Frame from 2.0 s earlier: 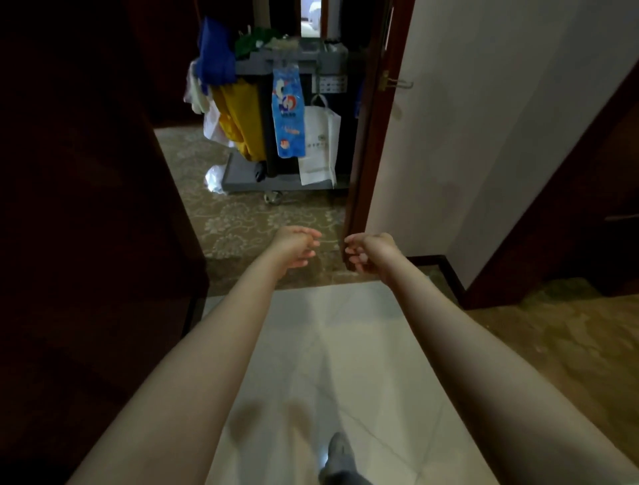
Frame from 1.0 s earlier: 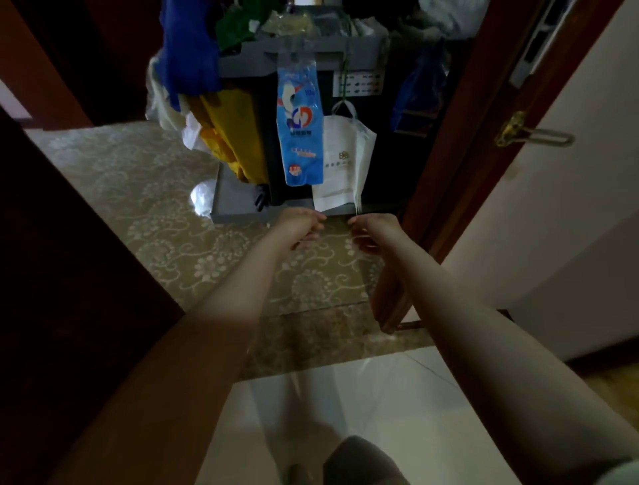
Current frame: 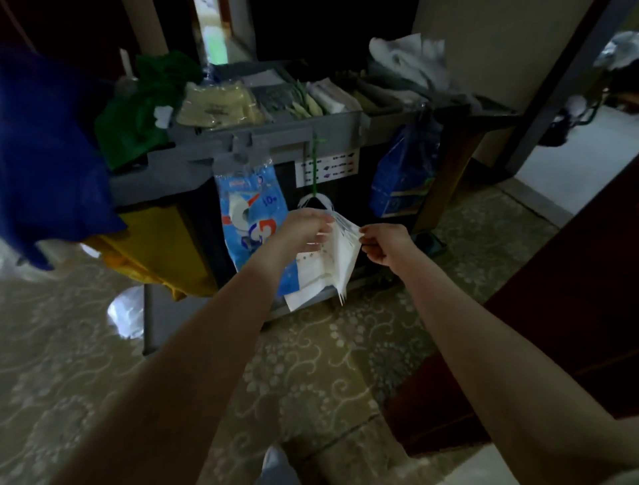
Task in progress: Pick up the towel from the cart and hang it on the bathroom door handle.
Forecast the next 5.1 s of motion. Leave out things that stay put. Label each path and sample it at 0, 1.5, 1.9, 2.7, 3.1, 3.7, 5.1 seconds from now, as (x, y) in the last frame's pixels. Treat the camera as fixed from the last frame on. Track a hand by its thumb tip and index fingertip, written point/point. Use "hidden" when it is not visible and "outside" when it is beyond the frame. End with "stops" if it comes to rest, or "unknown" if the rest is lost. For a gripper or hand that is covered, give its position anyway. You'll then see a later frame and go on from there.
white textured towel: (419, 70) (419, 70) (421, 69) (434, 62) (460, 43) (507, 75) (460, 207)
left hand: (325, 224)/(334, 220) (404, 63)/(408, 62) (404, 60)/(399, 67) (434, 36)/(427, 37) (470, 3)/(468, 2) (522, 27)/(526, 29) (519, 140)/(520, 145)
right hand: (365, 233)/(359, 233) (428, 78)/(428, 73) (436, 70)/(436, 72) (423, 70)/(441, 56) (460, 38)/(481, 19) (502, 68)/(543, 51) (473, 170)/(509, 173)

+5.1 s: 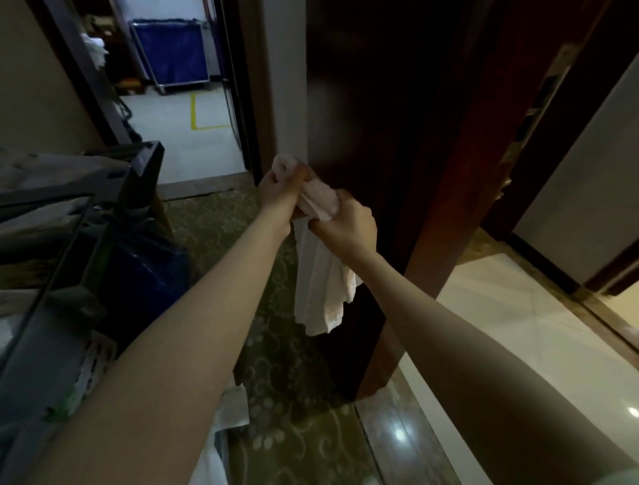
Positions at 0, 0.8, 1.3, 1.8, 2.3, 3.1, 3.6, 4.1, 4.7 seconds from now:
white textured towel: (321, 250) (488, 366) outside outside outside outside outside outside outside
left hand: (303, 170)/(300, 172) (480, 284)/(476, 277) outside outside outside outside outside outside outside
right hand: (311, 219)/(326, 197) (478, 328)/(487, 317) outside outside outside outside outside outside outside

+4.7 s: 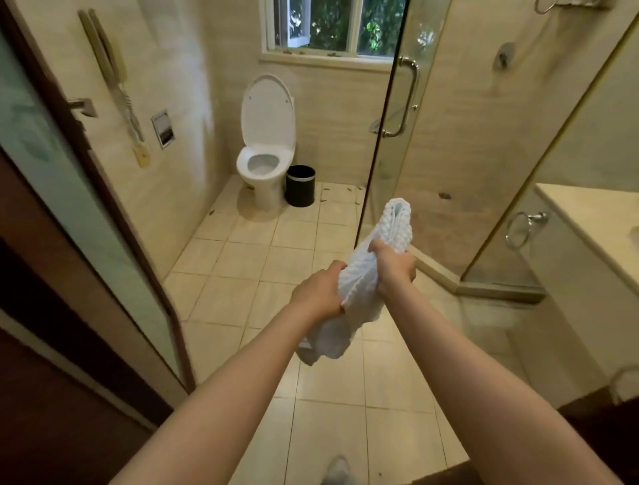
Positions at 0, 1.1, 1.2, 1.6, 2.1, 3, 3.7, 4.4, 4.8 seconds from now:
white textured towel: (357, 285) (318, 143) (315, 136) (327, 125) (334, 122) (322, 100) (347, 97) (351, 97) (378, 97)
left hand: (353, 298)/(346, 265) (303, 127)/(309, 131) (301, 120)/(307, 123) (312, 109)/(318, 112) (322, 101)/(327, 104) (327, 72)/(334, 73) (348, 66)/(345, 60) (366, 75)/(365, 70) (390, 78)/(395, 76)
right hand: (369, 243)/(382, 248) (326, 113)/(333, 123) (325, 106)/(331, 116) (336, 99)/(336, 108) (344, 108)/(343, 113) (352, 105)/(353, 106) (370, 92)/(365, 96) (363, 78)/(373, 85) (389, 89)/(389, 83)

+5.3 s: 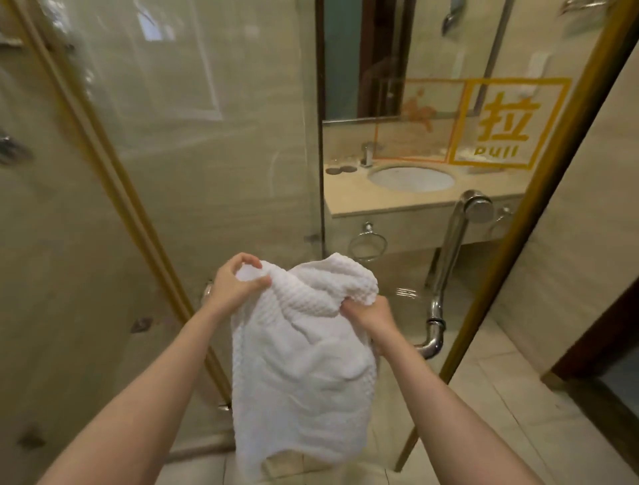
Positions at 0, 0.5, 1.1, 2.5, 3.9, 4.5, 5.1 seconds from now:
white textured towel: (305, 360) (307, 334) (301, 354) (296, 391) (281, 359) (294, 365) (289, 365)
left hand: (270, 280)/(261, 270) (267, 295)/(263, 284) (263, 293)/(270, 293) (284, 364)/(298, 342) (233, 291)/(223, 285) (249, 290)/(247, 287) (242, 290)/(241, 288)
right hand: (339, 302)/(338, 301) (338, 301)/(343, 306) (330, 304)/(330, 302) (342, 318)/(348, 322) (359, 309)/(374, 312) (367, 346)/(393, 340) (361, 323)/(373, 316)

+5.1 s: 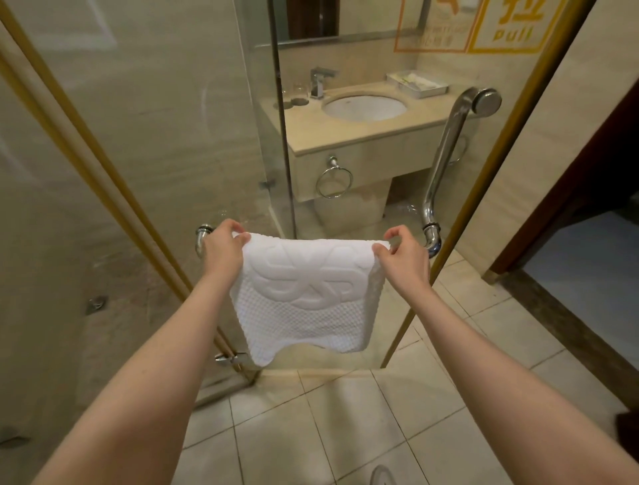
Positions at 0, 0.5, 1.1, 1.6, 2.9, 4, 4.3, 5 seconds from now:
white textured towel: (308, 295) (313, 290) (305, 270) (282, 175) stops
glass shower door with chrome handle: (310, 150) (310, 150) (296, 121) (294, 101) (245, 84) (241, 75) (236, 77) (232, 74)
left hand: (244, 232)/(240, 231) (290, 269)/(300, 232) (251, 261)/(252, 220) (259, 233)/(256, 203) (227, 200)/(221, 200) (298, 130)/(287, 130) (289, 129)/(280, 132) (288, 128)/(279, 123)
right hand: (375, 241)/(383, 234) (352, 268)/(340, 231) (355, 233)/(341, 205) (383, 190)/(373, 173) (318, 137)/(309, 142) (304, 126)/(293, 125) (296, 123)/(288, 128) (295, 127)/(280, 122)

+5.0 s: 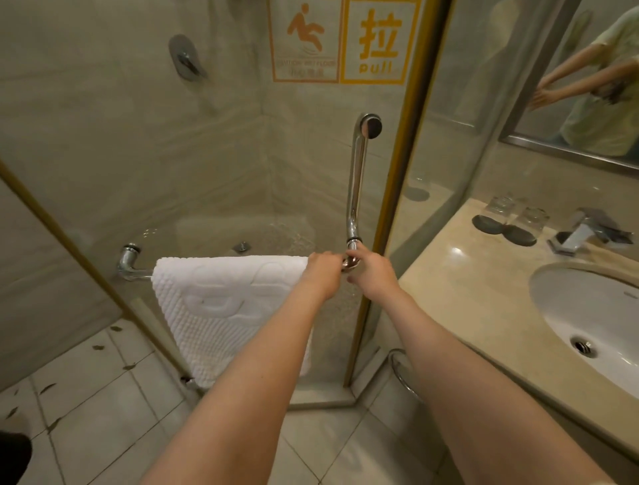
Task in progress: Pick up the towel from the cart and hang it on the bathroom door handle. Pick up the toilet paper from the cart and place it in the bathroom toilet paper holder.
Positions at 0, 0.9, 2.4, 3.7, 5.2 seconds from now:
glass shower door with chrome handle: (240, 170) (260, 185) hidden hidden hidden
left hand: (332, 270)/(342, 253) (443, 295)/(467, 298) unknown
right hand: (352, 275)/(346, 253) (505, 328)/(493, 312) unknown

